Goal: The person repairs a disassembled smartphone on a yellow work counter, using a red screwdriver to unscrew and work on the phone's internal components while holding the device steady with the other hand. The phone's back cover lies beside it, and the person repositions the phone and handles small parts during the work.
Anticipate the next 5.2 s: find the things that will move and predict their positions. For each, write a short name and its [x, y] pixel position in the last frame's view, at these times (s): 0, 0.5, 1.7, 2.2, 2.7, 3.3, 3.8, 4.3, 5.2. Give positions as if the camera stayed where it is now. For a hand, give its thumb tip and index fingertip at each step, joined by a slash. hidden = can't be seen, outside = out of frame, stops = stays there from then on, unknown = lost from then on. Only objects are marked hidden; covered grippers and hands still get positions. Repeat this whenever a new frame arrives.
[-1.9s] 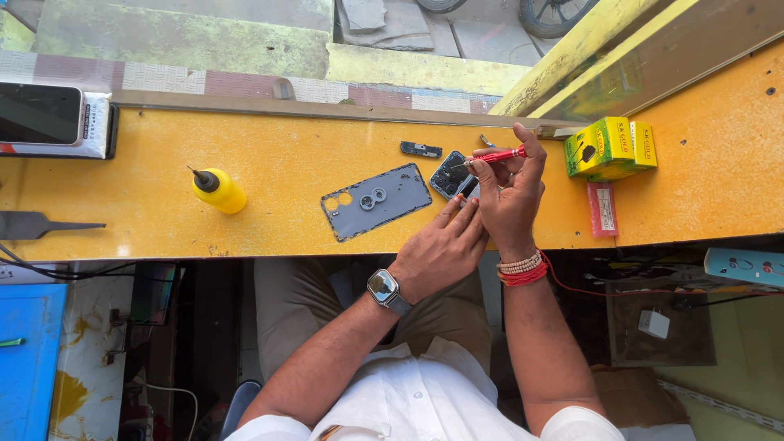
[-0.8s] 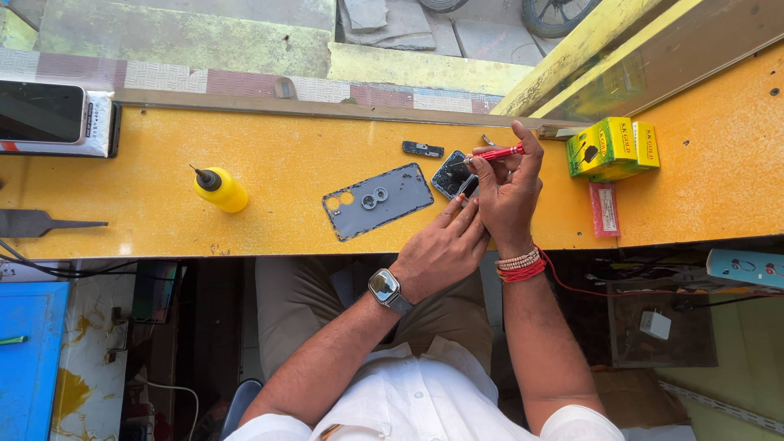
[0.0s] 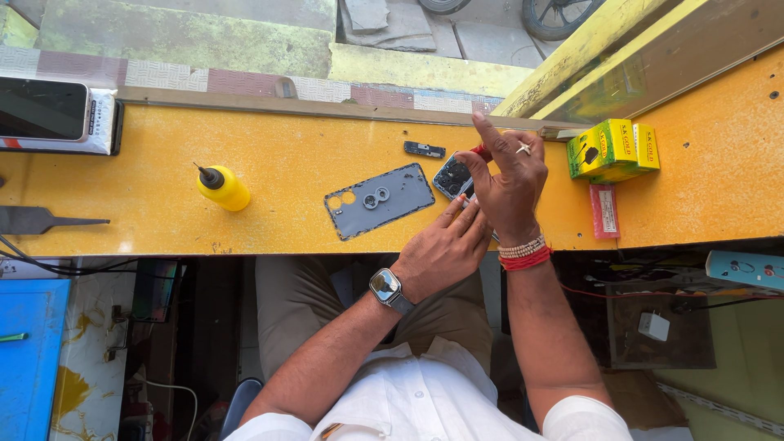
red screwdriver: [480, 153] [472, 153] [472, 146] [474, 147] [475, 153] [473, 147] [451, 148] [480, 155] [487, 177]
left hand: [475, 244]/[486, 220] [475, 244]/[486, 219] [446, 169]/[446, 139] [450, 177]/[454, 172] [469, 268]/[484, 218] [470, 242]/[484, 221] [467, 244]/[479, 232] [468, 241]/[485, 218] [466, 252]/[475, 236]
right hand: [460, 153]/[478, 114] [466, 151]/[483, 109] [463, 147]/[475, 118] [459, 149]/[477, 118] [455, 153]/[472, 114] [457, 147]/[484, 107] [435, 156]/[457, 116] [461, 159]/[494, 124] [469, 181]/[504, 150]

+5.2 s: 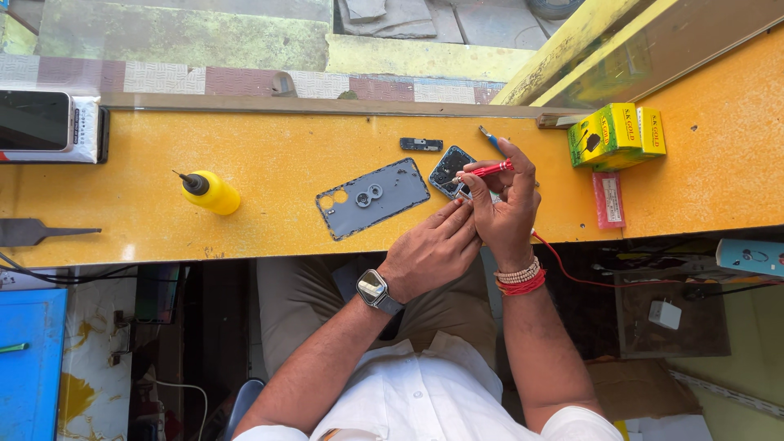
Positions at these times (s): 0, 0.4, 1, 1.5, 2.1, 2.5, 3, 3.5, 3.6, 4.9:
red screwdriver: [485, 170] [484, 171] [470, 172] [467, 164] [463, 167] [462, 164] [461, 162] [432, 149] [431, 151] [520, 149]
left hand: [465, 247]/[474, 231] [467, 246]/[474, 232] [467, 247]/[477, 232] [469, 245]/[484, 226] [470, 242]/[487, 220] [471, 240]/[486, 220] [471, 241]/[484, 222] [465, 240]/[475, 231] [463, 241]/[473, 232] [469, 239]/[491, 207]
right hand: [466, 175]/[502, 142] [466, 175]/[500, 141] [462, 172]/[479, 134] [450, 173]/[468, 128] [454, 165]/[468, 124] [454, 164]/[463, 130] [451, 169]/[465, 130] [418, 164]/[433, 126] [417, 165]/[432, 128] [498, 146]/[543, 114]

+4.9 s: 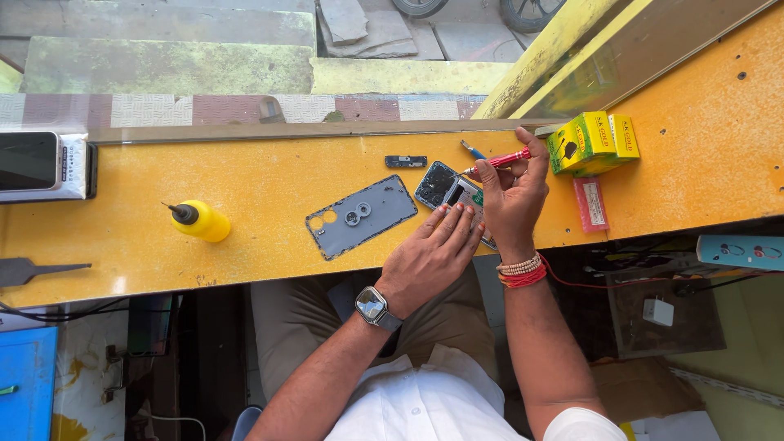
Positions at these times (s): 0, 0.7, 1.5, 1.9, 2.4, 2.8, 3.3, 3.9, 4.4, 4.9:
red screwdriver: [501, 160] [503, 161] [489, 154] [489, 155] [479, 156] [463, 152] [473, 153] [461, 144] [457, 148] [420, 154]
right hand: [480, 159]/[520, 127] [485, 159]/[523, 130] [472, 153]/[509, 121] [472, 154]/[508, 122] [462, 158]/[495, 121] [443, 161]/[460, 116] [452, 155]/[470, 117] [449, 147]/[462, 107] [436, 155]/[465, 111] [406, 166]/[421, 124]

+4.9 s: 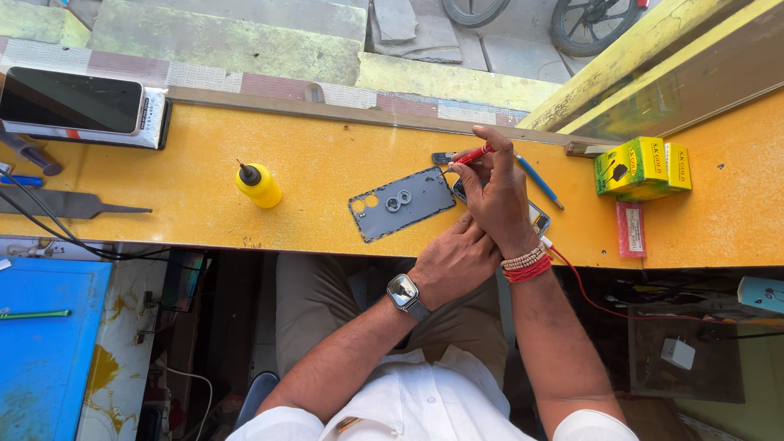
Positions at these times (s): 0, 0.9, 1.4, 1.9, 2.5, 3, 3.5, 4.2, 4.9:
red screwdriver: [470, 156] [518, 175] [512, 177] [512, 177] [510, 177] [509, 180] [508, 180] [491, 173] [493, 173]
right hand: [454, 165]/[478, 126] [502, 178]/[541, 145] [495, 182]/[532, 149] [495, 181]/[532, 149] [493, 182]/[530, 150] [492, 183]/[529, 151] [491, 183]/[527, 152] [483, 179]/[498, 142] [481, 172]/[498, 136]

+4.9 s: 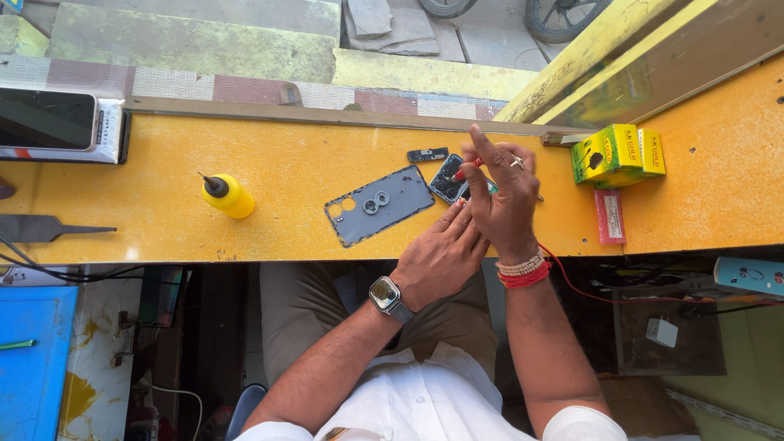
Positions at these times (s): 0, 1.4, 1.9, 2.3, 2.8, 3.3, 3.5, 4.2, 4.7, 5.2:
red screwdriver: [469, 168] [467, 165] [453, 162] [436, 154] [425, 156] [428, 158] [441, 157] [566, 202] [557, 208] [553, 207]
left hand: [475, 250]/[487, 221] [470, 248]/[480, 217] [473, 250]/[486, 215] [474, 239]/[485, 217] [475, 242]/[486, 218] [474, 244]/[484, 223] [469, 245]/[483, 223] [475, 279]/[485, 208] [484, 286]/[491, 209] [493, 282]/[497, 210]
right hand: [457, 168]/[472, 130] [454, 168]/[468, 132] [442, 162]/[459, 126] [420, 162]/[451, 115] [407, 169]/[428, 128] [409, 170]/[432, 129] [420, 167]/[449, 126] [544, 201]/[589, 176] [536, 208]/[579, 181] [533, 208]/[574, 181]

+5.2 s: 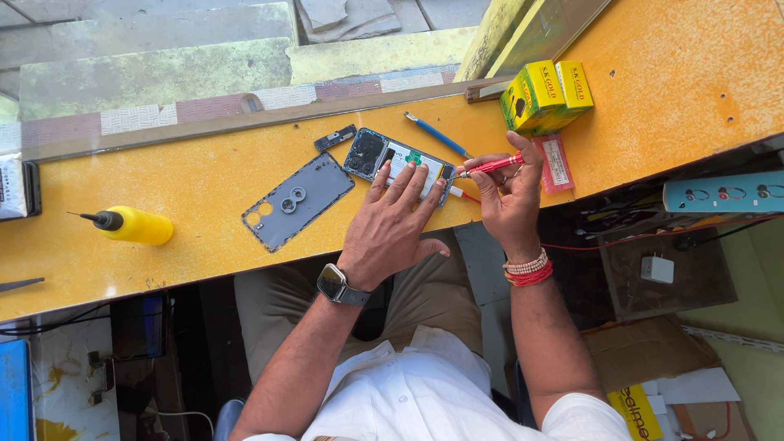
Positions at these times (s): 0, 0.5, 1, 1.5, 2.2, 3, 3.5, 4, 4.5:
red screwdriver: [492, 165] [492, 166] [491, 168] [492, 166] [469, 169] [471, 162] [473, 150] [476, 160] [484, 153]
left hand: [449, 255]/[439, 180] [451, 255]/[441, 182] [451, 251]/[444, 181] [450, 252]/[443, 182] [454, 251]/[443, 181] [456, 249]/[447, 178] [455, 247]/[445, 174] [457, 240]/[425, 154] [427, 197]/[427, 151]
right hand: [474, 170]/[506, 134] [474, 172]/[505, 134] [473, 173]/[505, 135] [474, 172]/[505, 134] [460, 175]/[467, 136] [465, 159]/[480, 115] [466, 159]/[483, 113] [454, 161]/[475, 117] [465, 155]/[493, 112]

